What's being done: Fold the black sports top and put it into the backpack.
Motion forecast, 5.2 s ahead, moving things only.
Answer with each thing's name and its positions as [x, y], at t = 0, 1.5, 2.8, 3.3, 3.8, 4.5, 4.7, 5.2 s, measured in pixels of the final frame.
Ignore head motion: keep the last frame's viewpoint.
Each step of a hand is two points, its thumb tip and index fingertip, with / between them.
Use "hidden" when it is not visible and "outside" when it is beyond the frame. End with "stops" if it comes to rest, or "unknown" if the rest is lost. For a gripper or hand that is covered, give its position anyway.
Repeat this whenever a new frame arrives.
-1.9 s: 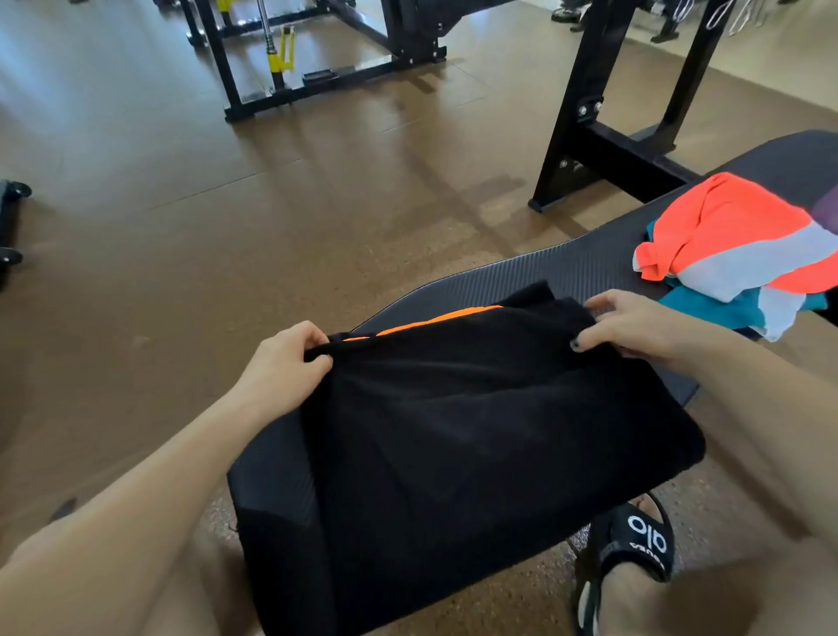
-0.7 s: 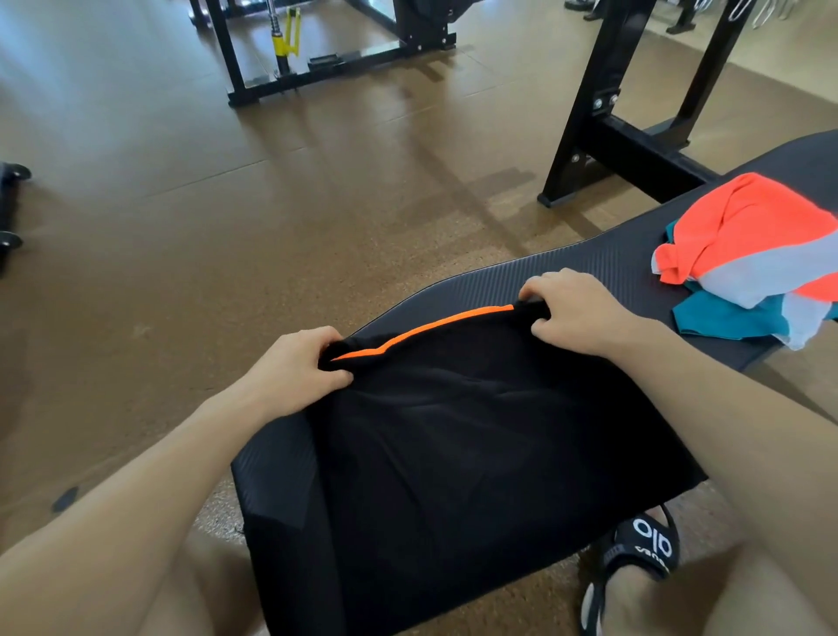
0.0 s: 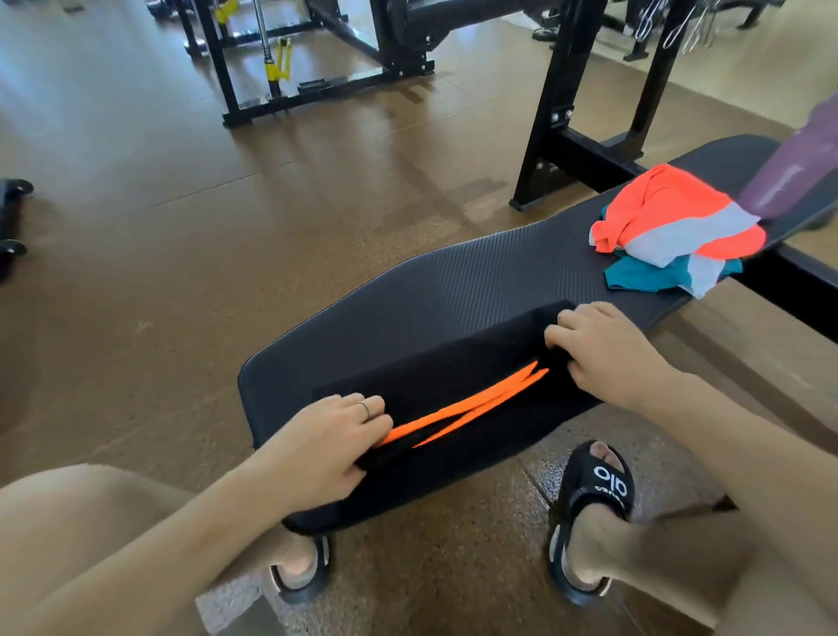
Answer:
black sports top with orange trim: [452, 407] [476, 399] [486, 365] [372, 358] [378, 343] [436, 380] [565, 370] outside
left hand: [354, 472]/[367, 456] [456, 478]/[443, 439] [487, 377]/[473, 340] [317, 312]/[329, 338] [350, 339]/[346, 357] [414, 385]/[415, 384] [515, 353]/[525, 352] outside
right hand: [581, 370]/[560, 355] [507, 455]/[488, 398] [562, 353]/[575, 341] [322, 310]/[365, 274] [311, 378]/[341, 288] [454, 372]/[483, 346] [583, 348]/[598, 324] outside

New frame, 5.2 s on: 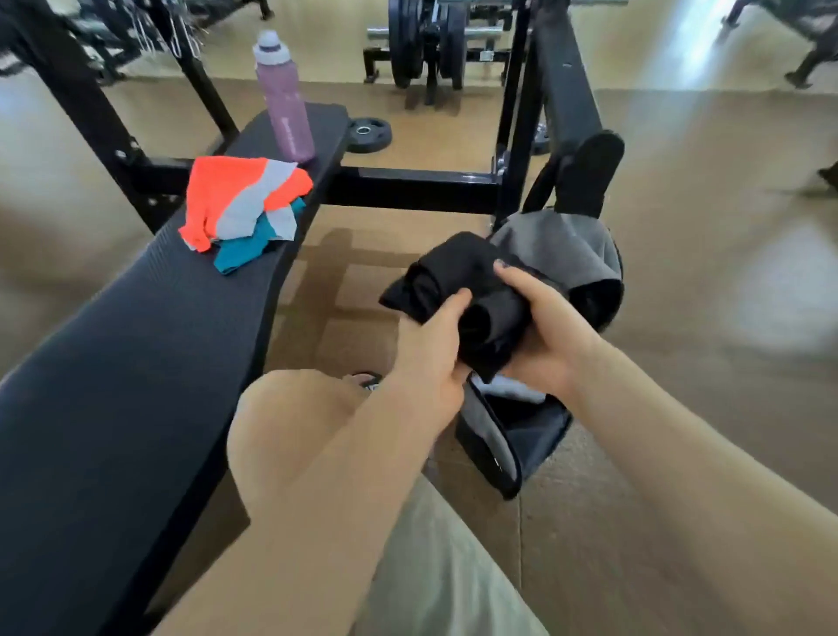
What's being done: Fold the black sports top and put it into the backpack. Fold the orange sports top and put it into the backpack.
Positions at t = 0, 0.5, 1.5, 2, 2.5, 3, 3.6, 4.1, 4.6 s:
black sports top with orange trim: [465, 291] [534, 404] [508, 385] [495, 375] hidden hidden hidden hidden hidden
orange, teal and white sports top: [242, 206] [242, 206] [242, 206] [242, 206] [245, 211] [83, 394] [85, 424] [143, 376] [129, 380]
left hand: [473, 293]/[454, 284] [510, 394]/[491, 421] [454, 339]/[453, 336] [219, 287]/[216, 280] [121, 374]/[113, 361] [48, 450]/[26, 454] [29, 479]/outside [67, 423]/outside [82, 440]/[70, 444]
right hand: [490, 275]/[463, 291] [537, 403]/[529, 401] [488, 363]/[483, 345] [254, 259]/[256, 221] [227, 262]/[225, 255] [64, 503]/[58, 507] [82, 414]/[94, 412] [156, 260]/[156, 268] [145, 370]/[141, 338]

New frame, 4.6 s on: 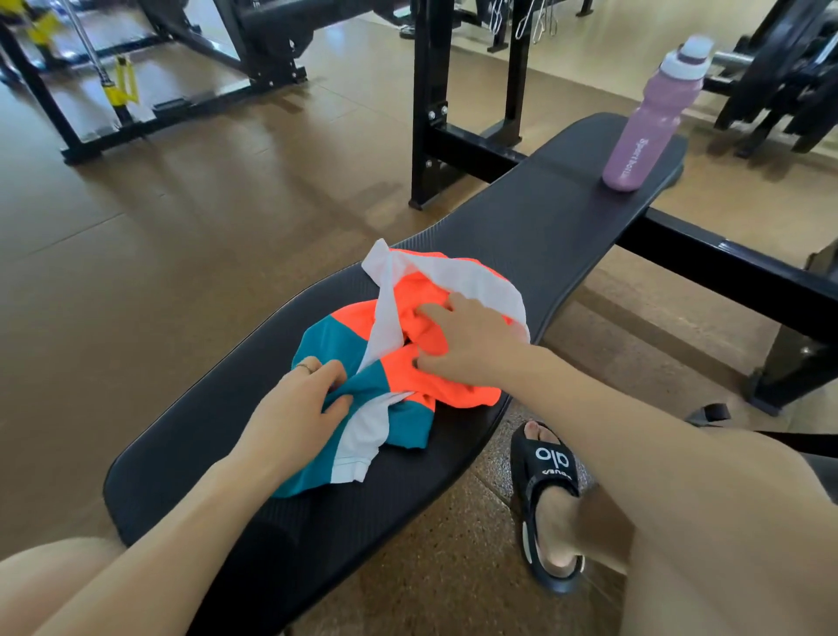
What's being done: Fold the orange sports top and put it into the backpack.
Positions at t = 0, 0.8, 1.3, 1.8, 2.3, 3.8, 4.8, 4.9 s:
orange, teal and white sports top: [399, 354] [385, 360] [369, 357] [374, 373] [382, 404] [381, 430] [278, 527] [270, 517]
left hand: [347, 392]/[339, 392] [367, 412]/[344, 356] [263, 371]/[273, 373] [348, 456]/[340, 445] [354, 371]/[347, 310] [338, 422]/[337, 432] [165, 510]/[160, 490] [142, 506]/[160, 475]
right hand: [417, 354]/[421, 316] [410, 359]/[405, 325] [452, 279]/[453, 282] [424, 366]/[403, 338] [439, 280]/[443, 279] [369, 427]/[342, 410] [250, 415]/[259, 401] [221, 392]/[227, 381]

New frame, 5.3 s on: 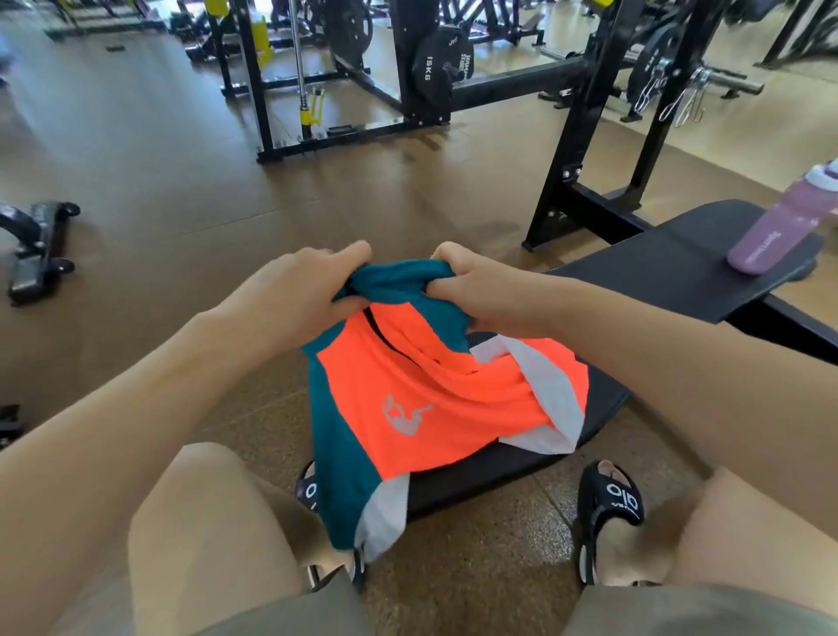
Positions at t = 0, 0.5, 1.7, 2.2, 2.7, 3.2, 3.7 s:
orange, teal and white sports top: [432, 387] [370, 339] [510, 378] [513, 384] [518, 369] [500, 367] [491, 390]
left hand: [368, 300]/[354, 280] [315, 117]/[305, 115] [501, 366]/[478, 331] [453, 390]/[438, 366] [418, 454]/[409, 431] [359, 360]/[351, 360] [385, 414]/[361, 392]
right hand: [423, 292]/[427, 282] [301, 137]/[310, 145] [604, 350]/[622, 331] [582, 385]/[617, 352] [509, 425]/[514, 419] [538, 360]/[526, 344] [536, 414]/[523, 402]

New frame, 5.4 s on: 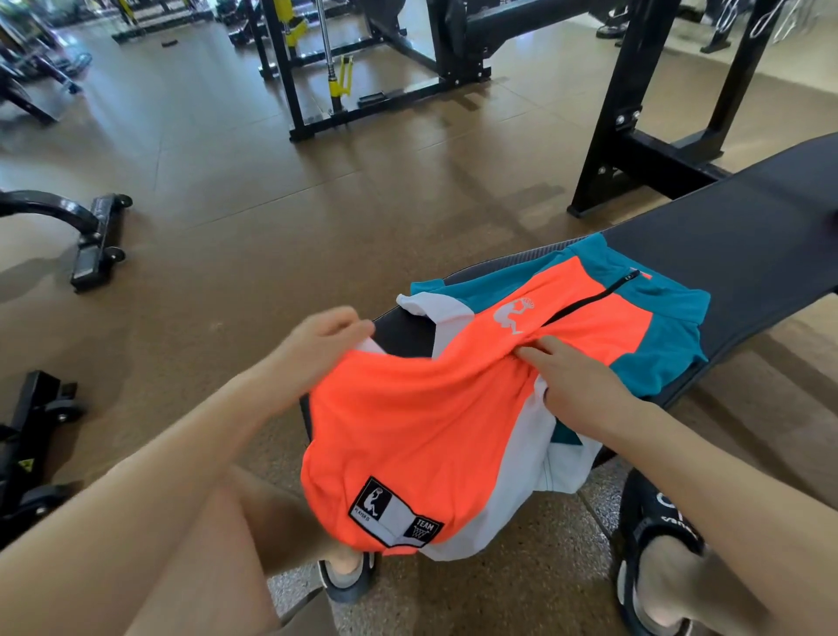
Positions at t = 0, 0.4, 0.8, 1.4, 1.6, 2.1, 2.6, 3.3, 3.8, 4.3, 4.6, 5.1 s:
orange, teal and white sports top: [484, 387] [462, 392] [475, 394] [486, 372] [500, 359] [499, 346] [503, 360] [501, 377] [541, 348] [563, 333] [535, 330] [505, 348]
left hand: [374, 331]/[351, 346] [299, 371]/[276, 310] [398, 344]/[389, 305] [456, 250]/[456, 251] [488, 236]/[479, 201] [638, 363]/[610, 329] [579, 405]/[586, 394] [584, 350]/[578, 303] [635, 282]/[625, 249] [676, 263]/[669, 233] [691, 334]/[679, 291] [671, 411]/[672, 353]
right hand: [548, 378]/[514, 346] [559, 373]/[522, 339] [570, 386]/[527, 348] [612, 325]/[612, 292] [631, 319]/[625, 289] [684, 325]/[721, 288] [664, 340]/[688, 299] [695, 319]/[717, 272] [639, 303]/[641, 269] [703, 284]/[738, 259] [726, 293]/[789, 267] [749, 370]/[746, 350]

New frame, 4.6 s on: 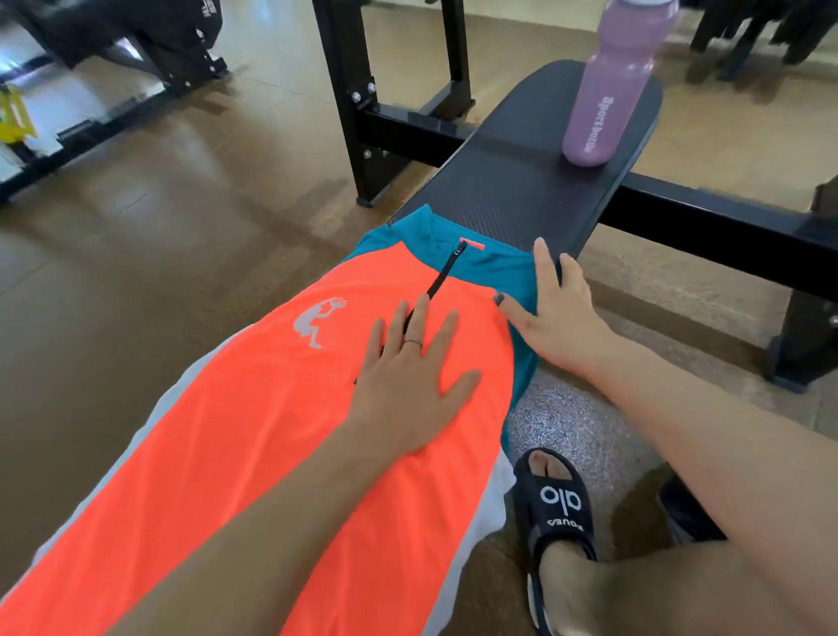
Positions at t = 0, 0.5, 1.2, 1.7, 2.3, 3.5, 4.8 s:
orange, teal and white sports top: [308, 439] [280, 481] [259, 571] [259, 543] [269, 539] [262, 505] [254, 529]
left hand: [474, 373]/[451, 311] [488, 480]/[466, 399] [484, 459]/[442, 421] [463, 472]/[455, 472] [331, 451]/[342, 460] [339, 424]/[339, 416] [374, 460]/[356, 383]
right hand: [496, 296]/[541, 242] [545, 379]/[539, 347] [450, 391]/[458, 385] [470, 419]/[461, 430] [482, 460]/[477, 452] [521, 298]/[529, 285] [418, 389]/[429, 338]

